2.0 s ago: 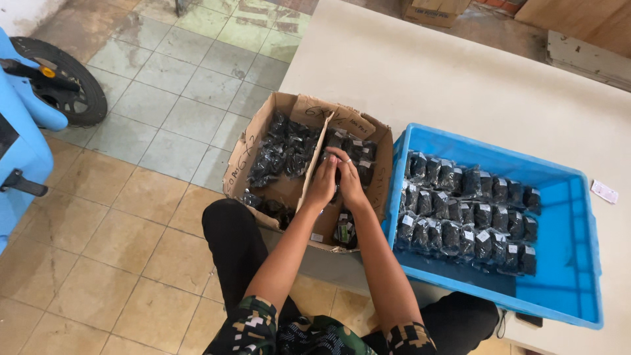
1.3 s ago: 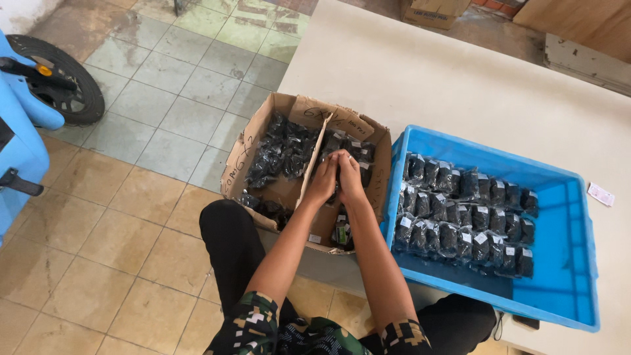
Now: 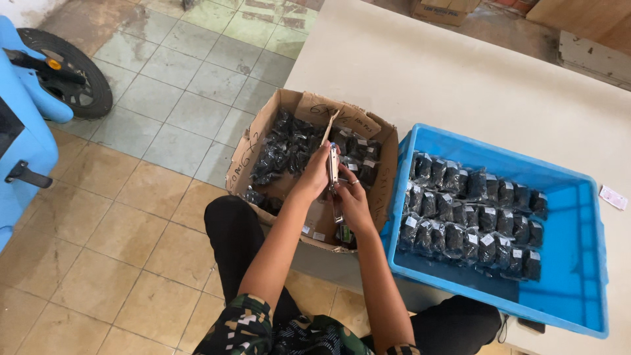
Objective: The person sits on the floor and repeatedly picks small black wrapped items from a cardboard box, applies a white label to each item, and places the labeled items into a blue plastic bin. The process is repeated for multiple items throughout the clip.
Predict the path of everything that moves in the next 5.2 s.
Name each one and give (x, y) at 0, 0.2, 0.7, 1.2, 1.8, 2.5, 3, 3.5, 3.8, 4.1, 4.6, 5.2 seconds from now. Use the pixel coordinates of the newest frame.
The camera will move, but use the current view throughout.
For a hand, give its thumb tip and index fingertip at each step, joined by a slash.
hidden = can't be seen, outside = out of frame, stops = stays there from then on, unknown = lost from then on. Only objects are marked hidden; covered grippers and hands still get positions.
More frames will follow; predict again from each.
small blue and silver stapler: (334, 177) (336, 176) (335, 177) (326, 192) (334, 187) (336, 185) (346, 187) (342, 185) (345, 176) (344, 183) (351, 180) (354, 184)
left hand: (330, 141)/(343, 155) (330, 141)/(345, 153) (332, 144)/(344, 157) (336, 152)/(343, 163) (343, 160)/(349, 168) (351, 163)/(352, 174) (356, 168)/(357, 176) (350, 165)/(352, 178) (353, 168)/(357, 165) (362, 172)/(367, 169) (357, 178)/(359, 181) (358, 184)/(360, 187)
right hand: (336, 190)/(340, 168) (339, 189)/(344, 170) (338, 192)/(342, 174) (329, 197)/(335, 179) (332, 205)/(343, 180) (330, 200)/(340, 170) (339, 192)/(344, 174) (338, 192)/(342, 172) (369, 171)/(341, 173) (353, 164)/(340, 158) (353, 178)/(335, 181) (366, 181)/(339, 181)

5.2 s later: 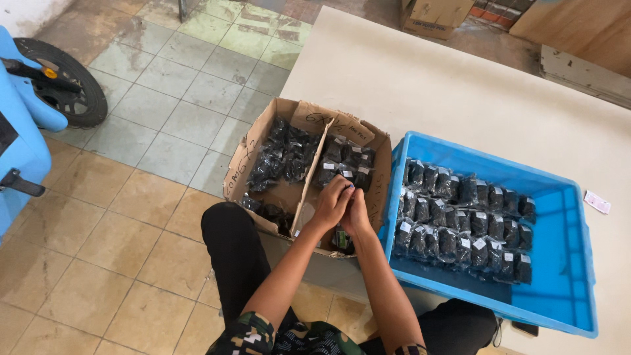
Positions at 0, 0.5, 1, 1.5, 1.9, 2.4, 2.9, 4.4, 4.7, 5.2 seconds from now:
small blue and silver stapler: (350, 191) (347, 191) (349, 193) (335, 198) (342, 197) (340, 203) (336, 208) (341, 213) (338, 213) (337, 217)
left hand: (354, 191)/(356, 194) (346, 186)/(353, 182) (342, 214)/(339, 207) (333, 212)/(327, 194) (343, 204)/(341, 194) (351, 203)/(349, 199) (349, 212)/(347, 208) (348, 213)/(350, 218) (347, 209)/(345, 208) (350, 206)/(357, 209)
right hand: (361, 189)/(335, 189) (375, 191)/(340, 182) (363, 193)/(351, 183) (353, 202)/(347, 189) (357, 201)/(348, 188) (356, 208)/(343, 196) (354, 210)/(336, 198) (349, 211)/(334, 203) (344, 209)/(331, 202) (340, 210)/(328, 204)

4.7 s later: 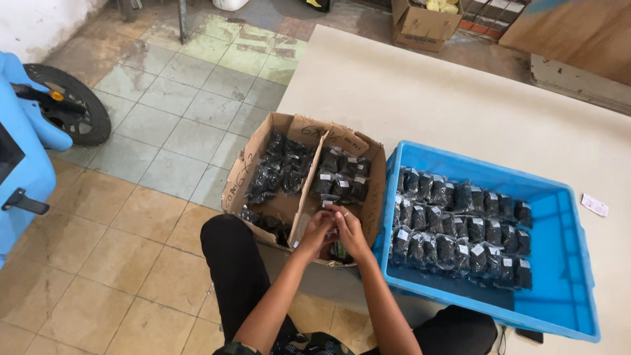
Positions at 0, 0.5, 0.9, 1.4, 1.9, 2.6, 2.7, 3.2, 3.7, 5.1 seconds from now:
small blue and silver stapler: (332, 222) (331, 225) (329, 224) (332, 223) (333, 210) (333, 202) (327, 195) (319, 199) (336, 198) (353, 211)
left hand: (341, 218)/(339, 217) (343, 215)/(351, 217) (337, 214)/(340, 216) (340, 215)/(348, 213) (335, 194)/(341, 199) (331, 187)/(338, 186) (317, 173)/(326, 173) (299, 167)/(313, 167) (350, 190)/(350, 189) (349, 203)/(356, 197)
right hand: (338, 217)/(325, 211) (334, 218)/(322, 213) (334, 218)/(320, 214) (334, 212)/(328, 215) (335, 207)/(334, 199) (340, 244)/(338, 207) (333, 243)/(340, 206) (334, 245)/(335, 229) (333, 214)/(346, 187) (399, 217)/(371, 194)

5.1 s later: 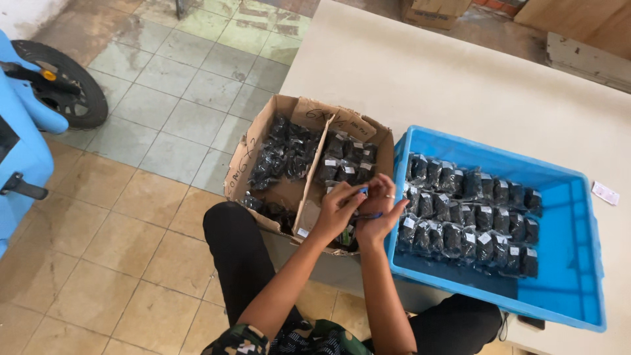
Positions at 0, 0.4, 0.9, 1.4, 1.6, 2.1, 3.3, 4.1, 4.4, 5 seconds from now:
small blue and silver stapler: (363, 202) (360, 203) (359, 209) (365, 210) (362, 205) (346, 195) (357, 202) (351, 199) (340, 201) (351, 209)
left hand: (359, 193)/(366, 187) (360, 215)/(362, 189) (346, 203)/(347, 183) (358, 211)/(358, 202) (359, 214)/(359, 209) (352, 198)/(354, 201) (363, 207)/(356, 214) (356, 199)/(352, 211) (343, 199)/(345, 212) (351, 196)/(353, 203)
right hand: (411, 209)/(381, 184) (408, 201)/(360, 191) (406, 193)/(370, 204) (408, 194)/(372, 205) (402, 192)/(364, 201) (355, 198)/(353, 190) (360, 217)/(353, 195) (363, 203)/(356, 209) (342, 201)/(339, 206) (373, 187)/(359, 213)

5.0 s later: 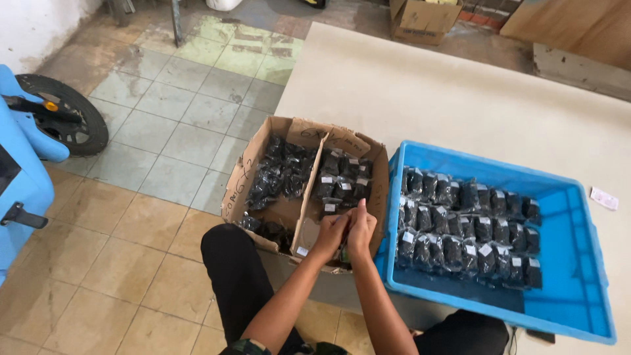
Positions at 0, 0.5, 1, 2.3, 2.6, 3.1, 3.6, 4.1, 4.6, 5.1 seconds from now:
small blue and silver stapler: (346, 227) (337, 217) (328, 197) (345, 228) (345, 221) (339, 221) (341, 215) (341, 228) (354, 235) (342, 232)
left hand: (345, 214)/(348, 221) (328, 182)/(325, 200) (326, 155)/(330, 180) (348, 190)/(353, 211) (345, 176)/(348, 199) (332, 182)/(345, 200) (332, 207)/(346, 226) (323, 213)/(348, 233) (318, 223)/(327, 230) (324, 223)/(329, 226)
right hand: (367, 204)/(354, 231) (397, 203)/(377, 217) (334, 233)/(336, 246) (345, 223)/(340, 214) (344, 203)/(339, 204) (351, 205)/(339, 202) (338, 218)/(347, 198) (350, 217)/(337, 227) (364, 217)/(358, 242) (330, 239)/(340, 222)

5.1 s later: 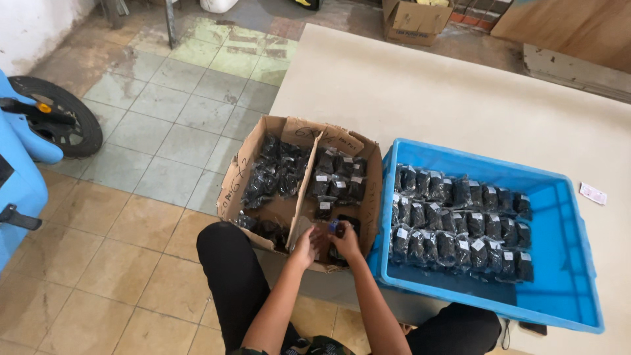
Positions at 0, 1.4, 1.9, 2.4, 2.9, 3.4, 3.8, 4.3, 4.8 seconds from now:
small blue and silver stapler: (337, 230) (344, 230) (342, 216) (342, 217) (343, 213) (348, 222) (345, 238) (342, 241) (341, 242)
left hand: (318, 221)/(324, 225) (318, 212)/(327, 221) (315, 214)/(335, 219) (338, 216)/(339, 221) (321, 208)/(337, 212) (330, 214)/(341, 222) (336, 228)/(342, 231) (330, 229)/(342, 234) (330, 231)/(339, 236)
right hand: (325, 237)/(335, 220) (348, 217)/(342, 212) (367, 194)/(349, 212) (344, 205)/(343, 203) (355, 193)/(348, 192) (365, 197)/(343, 215) (361, 214)/(342, 229) (358, 215)/(342, 226) (352, 218)/(340, 226)

